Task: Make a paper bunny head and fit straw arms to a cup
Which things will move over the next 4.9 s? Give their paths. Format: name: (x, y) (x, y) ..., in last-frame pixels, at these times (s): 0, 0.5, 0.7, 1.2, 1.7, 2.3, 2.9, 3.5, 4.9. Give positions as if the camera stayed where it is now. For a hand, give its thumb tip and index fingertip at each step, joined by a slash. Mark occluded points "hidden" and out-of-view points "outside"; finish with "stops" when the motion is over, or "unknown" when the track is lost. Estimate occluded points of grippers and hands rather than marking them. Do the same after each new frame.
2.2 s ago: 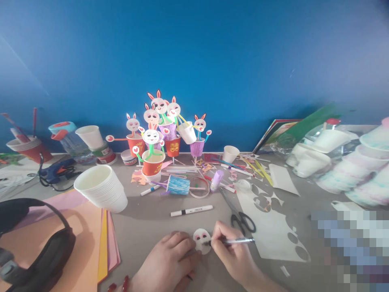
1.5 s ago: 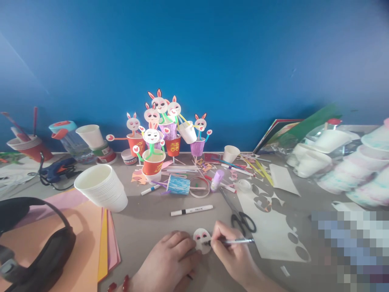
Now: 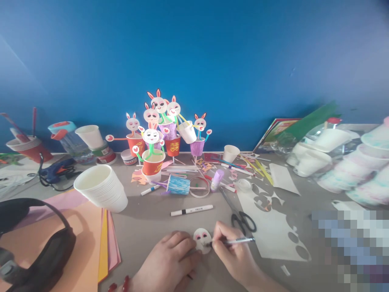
black gel pen: (231, 242) (231, 240) (231, 241) (232, 240) (237, 233) (232, 237) (228, 240) (228, 240) (235, 243)
left hand: (190, 267)/(203, 259) (190, 267)/(204, 259) (191, 265)/(204, 257) (191, 266)/(203, 260) (186, 264)/(202, 257) (190, 261)/(202, 255) (188, 265)/(203, 257) (189, 264)/(204, 256) (181, 253)/(194, 256)
right hand: (215, 241)/(223, 249) (216, 238)/(222, 247) (216, 238)/(223, 247) (216, 237)/(223, 247) (218, 228)/(221, 237) (216, 236)/(222, 245) (213, 239)/(220, 247) stops

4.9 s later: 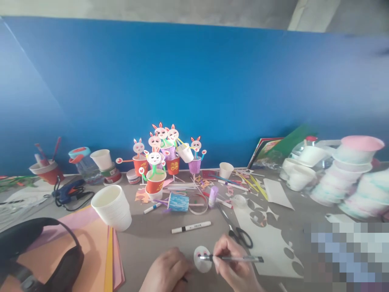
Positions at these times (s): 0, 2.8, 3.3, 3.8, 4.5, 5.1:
black gel pen: (232, 259) (247, 227) stops
white marker with pink-red end: hidden (234, 174) (244, 208) (261, 265) (226, 256) (225, 259)
red marker cap: hidden (227, 163) (209, 215) outside outside outside
right hand: (213, 256)/(219, 262) (238, 181)/(239, 189) unknown

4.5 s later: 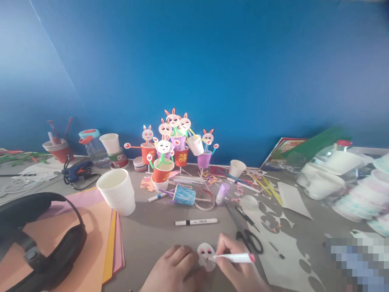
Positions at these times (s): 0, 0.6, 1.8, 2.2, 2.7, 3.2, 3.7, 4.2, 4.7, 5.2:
left hand: (202, 271)/(205, 270) (202, 283)/(204, 273) (203, 287)/(203, 273) (201, 281)/(205, 274) stops

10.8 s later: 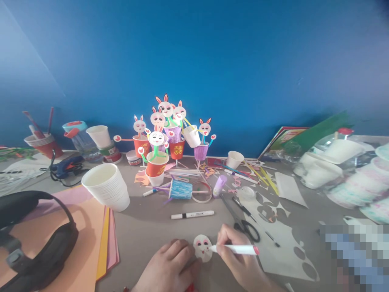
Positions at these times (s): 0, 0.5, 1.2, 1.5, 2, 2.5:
white marker with pink-red end: (234, 250) (226, 253) (227, 253) (225, 253) (231, 249) (231, 249)
left hand: (200, 275)/(202, 263) (197, 279)/(201, 263) (198, 283)/(201, 263) (198, 277)/(201, 262) (199, 273)/(202, 261) (197, 268)/(202, 263)
right hand: (219, 242)/(227, 254) (213, 251)/(219, 257) (213, 248)/(219, 256) (213, 251)/(218, 256) (216, 243)/(221, 254) (216, 244)/(222, 254)

